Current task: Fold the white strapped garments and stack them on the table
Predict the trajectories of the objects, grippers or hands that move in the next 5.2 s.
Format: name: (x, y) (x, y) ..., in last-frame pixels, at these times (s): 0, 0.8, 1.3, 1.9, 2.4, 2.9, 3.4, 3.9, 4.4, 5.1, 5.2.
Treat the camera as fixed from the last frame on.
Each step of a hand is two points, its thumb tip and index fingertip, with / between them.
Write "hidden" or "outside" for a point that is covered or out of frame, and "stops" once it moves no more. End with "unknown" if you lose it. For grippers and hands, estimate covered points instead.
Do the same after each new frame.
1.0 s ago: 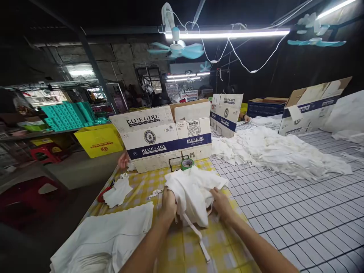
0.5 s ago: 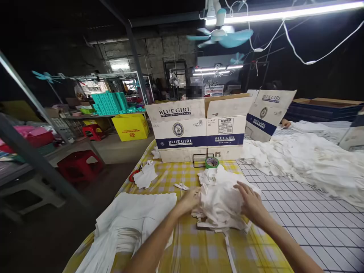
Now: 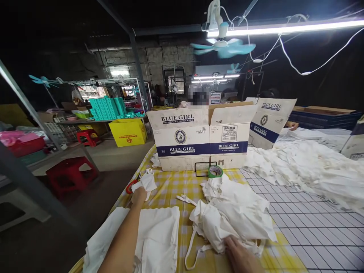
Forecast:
white strapped garment: (146, 183) outside outside outside outside outside outside (146, 245) (143, 246) (145, 241) (144, 244)
left hand: (150, 189)/(147, 189) (199, 222)/(194, 220) outside outside (189, 272)/outside outside (5, 249)/(15, 242) (118, 215)/(115, 213) (115, 214)/(114, 216) (116, 214)/(113, 209) (121, 217)/(119, 208)
right hand: (231, 246)/(223, 243) (193, 230)/(195, 220) outside outside outside outside (172, 262)/(177, 265) (174, 215)/(177, 220) (176, 217)/(178, 221) (178, 214)/(177, 210) (173, 222)/(170, 209)

